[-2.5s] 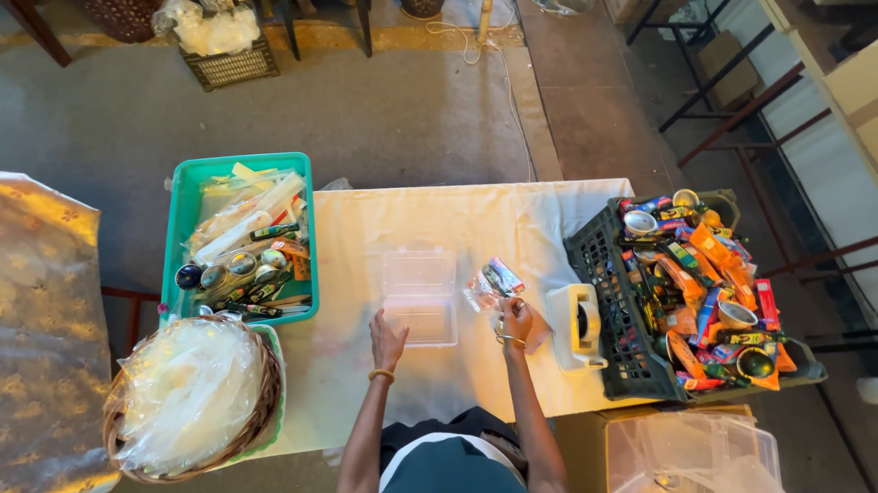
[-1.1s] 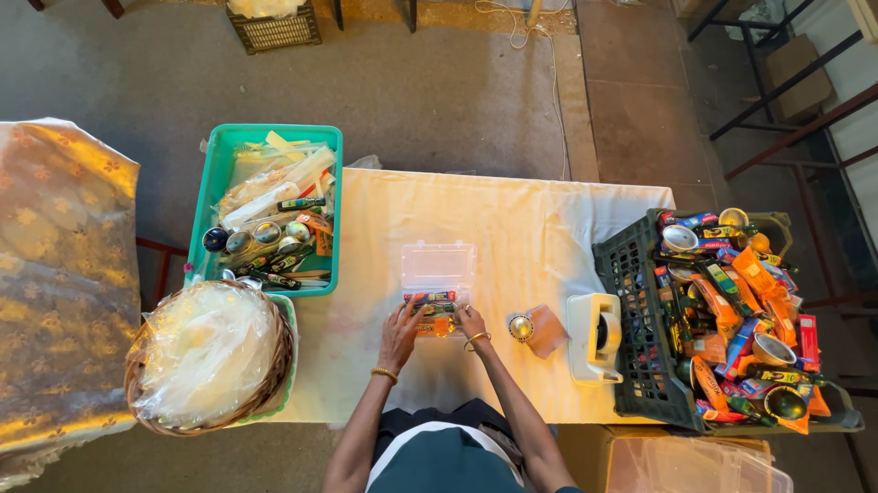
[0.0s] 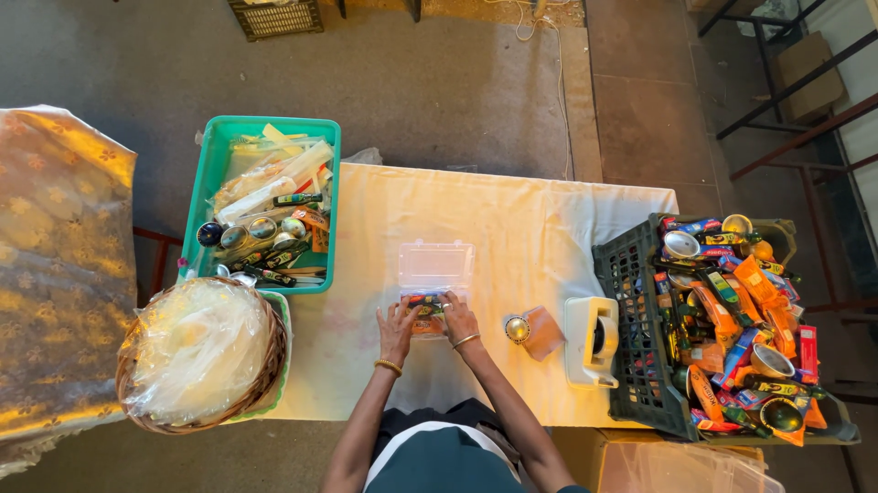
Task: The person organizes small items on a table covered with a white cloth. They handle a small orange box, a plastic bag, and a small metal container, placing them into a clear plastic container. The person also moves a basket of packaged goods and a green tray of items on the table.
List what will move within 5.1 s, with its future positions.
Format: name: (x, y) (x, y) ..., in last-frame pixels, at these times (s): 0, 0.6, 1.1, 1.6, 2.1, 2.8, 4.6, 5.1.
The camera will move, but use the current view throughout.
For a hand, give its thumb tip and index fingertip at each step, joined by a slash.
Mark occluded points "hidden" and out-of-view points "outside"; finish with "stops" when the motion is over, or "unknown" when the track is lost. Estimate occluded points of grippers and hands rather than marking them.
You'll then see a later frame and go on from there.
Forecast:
clear plastic box with hinged lid: (435, 293) (439, 293) (436, 296) (433, 313) (434, 315) (447, 307) (626, 203) (626, 204)
bunch of red, black and orange packets: (428, 314) (430, 317) (428, 316) (424, 316) (428, 313) (439, 307) (620, 208) (620, 209)
left hand: (407, 324)/(419, 304) (411, 324)/(419, 300) (411, 323)/(404, 298) (389, 301)/(384, 296) (412, 317)/(398, 303) (416, 328)/(393, 306) unknown
right hand: (447, 326)/(439, 295) (451, 316)/(443, 296) (457, 299)/(474, 277) (489, 285)/(474, 295) (462, 314)/(473, 308) (443, 327)/(431, 304) (602, 232)/(627, 208) (584, 231)/(621, 217)

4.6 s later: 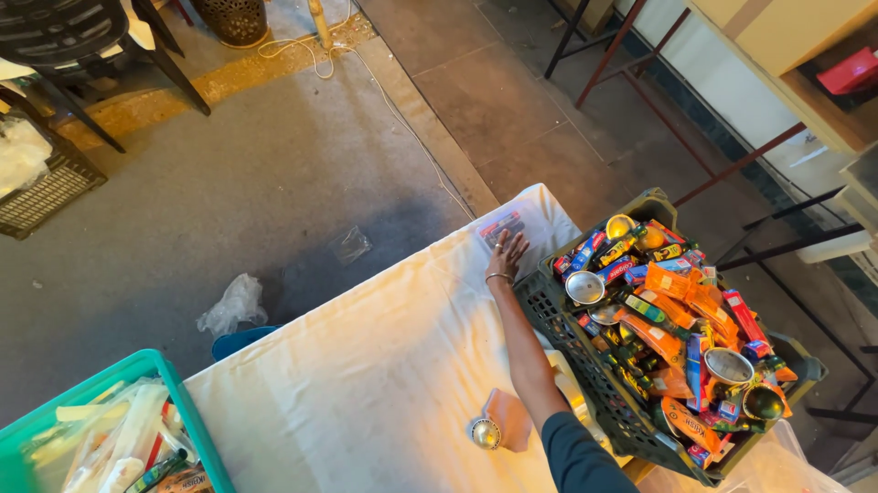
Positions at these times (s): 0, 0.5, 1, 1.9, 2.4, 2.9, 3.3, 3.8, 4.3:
clear plastic box with hinged lid: (502, 231) (503, 236) (506, 230) (506, 230) (506, 230) (506, 230) (506, 230) (489, 257) (408, 443)
bunch of red, black and orange packets: (501, 229) (501, 233) (501, 228) (501, 228) (501, 228) (501, 228) (501, 228) (482, 253) (404, 436)
small shiny metal cup: (483, 433) (483, 433) (483, 433) (449, 434) outside outside outside outside outside
right hand: (497, 259)/(507, 227) (481, 271)/(505, 241) (463, 480)/(459, 450) (447, 433)/(440, 422) outside/(441, 475) (462, 327)/(464, 315) (474, 289)/(478, 265) (456, 310)/(457, 285) (406, 476)/(389, 475)

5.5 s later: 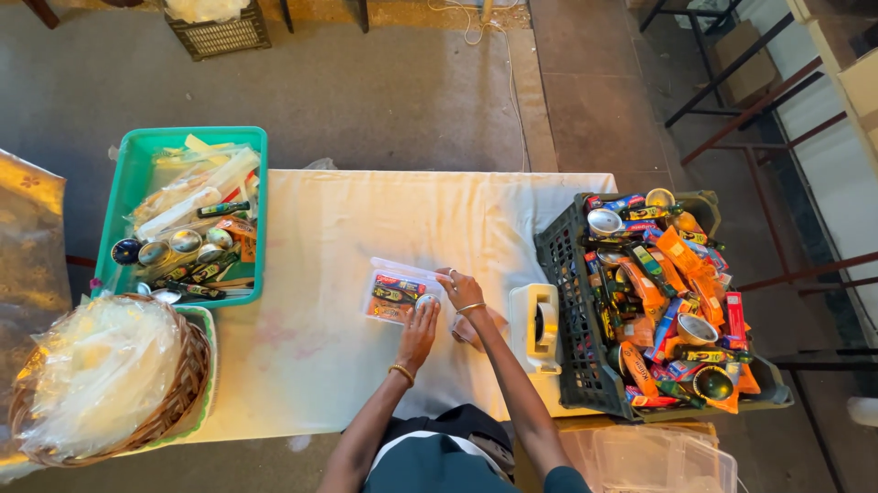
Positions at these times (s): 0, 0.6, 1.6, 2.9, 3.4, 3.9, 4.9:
clear plastic box with hinged lid: (403, 294) (405, 293) (413, 294) (503, 203) (536, 194) (564, 188) (564, 188)
bunch of red, black and orange packets: (395, 297) (395, 297) (404, 292) (495, 211) (527, 202) (542, 200) hidden
small shiny metal cup: (425, 303) (425, 302) (433, 304) (522, 219) hidden hidden hidden
left hand: (435, 329)/(436, 302) (420, 331)/(435, 303) (383, 297)/(368, 287) (488, 233)/(472, 226) (514, 226)/(503, 217) (473, 288)/(474, 276) (389, 361)/(376, 337)
right hand: (436, 276)/(437, 273) (438, 278)/(437, 271) (430, 326)/(436, 304) (421, 346)/(426, 342) unknown

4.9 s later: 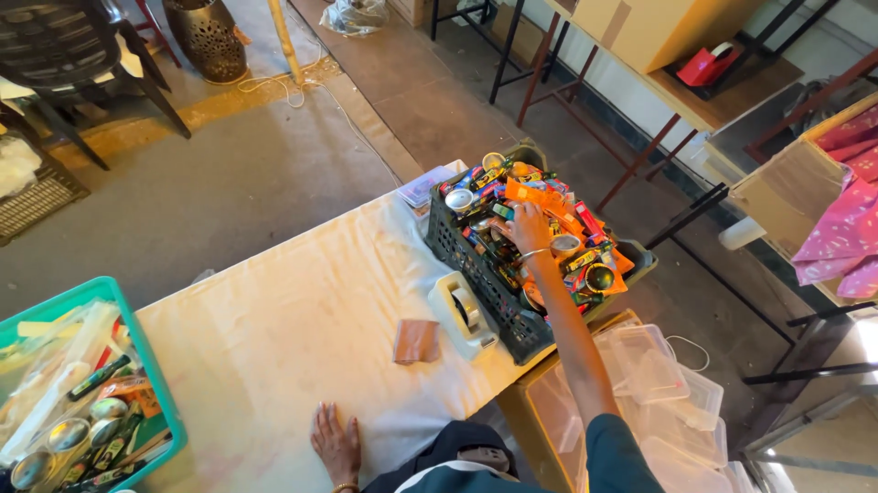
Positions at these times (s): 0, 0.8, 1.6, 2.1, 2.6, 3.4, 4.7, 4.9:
reddish-brown polishing cloth: (416, 341) (416, 341) (416, 341) (416, 341) (416, 341) (412, 355) (262, 396) (274, 393)
small brass-toned metal cup: hidden (389, 290) (342, 408) (349, 406) (357, 403) (354, 427) (299, 399) (297, 400)
bunch of orange, blue and green packets: hidden hidden hidden (509, 170) (395, 307) (397, 315) stops
left hand: (355, 416)/(332, 401) (341, 391)/(340, 381) (329, 397)/(339, 395) (335, 396)/(342, 395) (347, 394)/(350, 392) (358, 409)/(348, 414) (300, 408)/(288, 386) (300, 401)/(287, 381)
right hand: (509, 222)/(511, 203) (388, 295)/(391, 278) (504, 195)/(512, 173) (508, 204)/(509, 187) (405, 311)/(400, 301) (411, 361)/(414, 337) (299, 364)/(285, 378) (306, 375)/(301, 373)

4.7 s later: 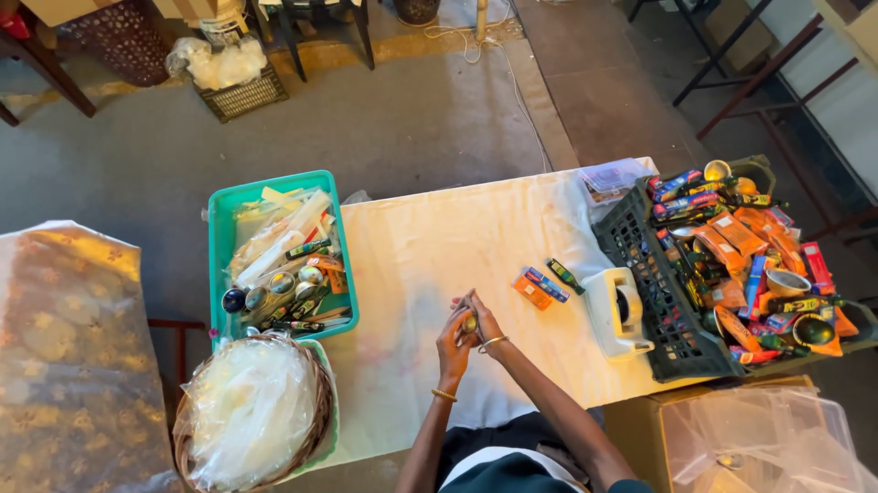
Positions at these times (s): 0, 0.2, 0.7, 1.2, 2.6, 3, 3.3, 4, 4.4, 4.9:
reddish-brown polishing cloth: (468, 307) (468, 310) (481, 310) (489, 315) (473, 310) (469, 319) (450, 320) (450, 310) (439, 318) (443, 317)
small brass-toned metal cup: (468, 323) (462, 324) (474, 322) (473, 329) (461, 321) (461, 331) (447, 331) (445, 324) (449, 324) (454, 323)
left hand: (469, 331)/(464, 309) (469, 325)/(463, 304) (467, 313)/(474, 310) (458, 316)/(466, 314) (442, 311)/(453, 304) (444, 315)/(454, 309) (433, 312)/(444, 305) (443, 315)/(447, 312) (433, 319)/(433, 311) (441, 318)/(440, 309)
right hand: (473, 293)/(454, 301) (473, 306)/(463, 303) (477, 309)/(468, 296) (482, 322)/(471, 305) (468, 313)/(460, 300) (463, 318)/(456, 306) (453, 328)/(441, 318) (450, 316)/(443, 298) (436, 328)/(430, 311) (445, 323)/(436, 309)

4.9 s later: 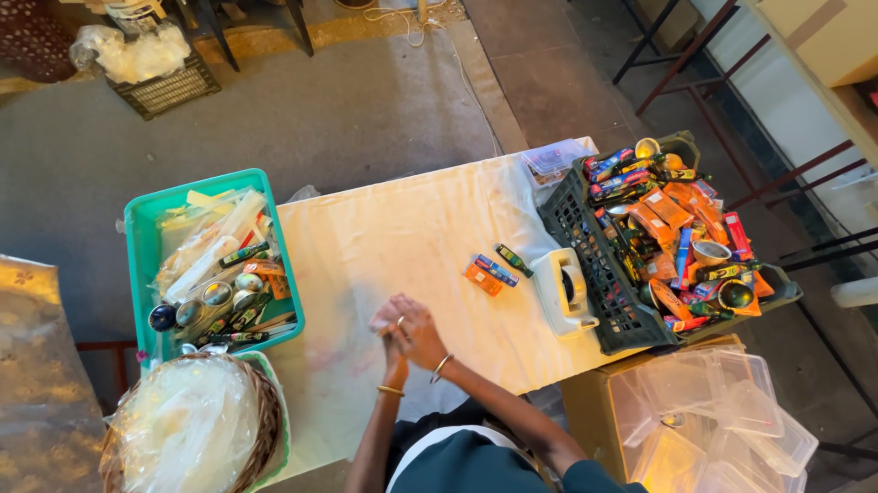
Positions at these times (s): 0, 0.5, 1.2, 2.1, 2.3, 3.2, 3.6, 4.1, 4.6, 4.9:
reddish-brown polishing cloth: (388, 316) (412, 306) (407, 315) (432, 298) (416, 311) (402, 313) (429, 298) (434, 304) (412, 312) (426, 304)
small brass-toned metal cup: (408, 319) (413, 319) hidden (421, 315) (422, 315) (426, 314) (428, 313) (421, 319) (410, 330) (427, 316)
left hand: (396, 314)/(396, 305) (408, 311)/(411, 302) (394, 312)/(409, 305) (431, 307)/(427, 289) (429, 313)/(425, 301) (408, 312)/(406, 302) (432, 323)/(417, 298) (431, 328)/(419, 306) (422, 326)/(421, 311) (425, 331)/(424, 303)
right hand: (394, 321)/(385, 307) (419, 307)/(413, 293) (404, 329)/(399, 309) (440, 293)/(429, 285) (418, 304)/(409, 294) (398, 312)/(389, 306) (435, 289)/(414, 299) (429, 300)/(425, 301) (411, 314)/(404, 300) (436, 296)/(423, 296)

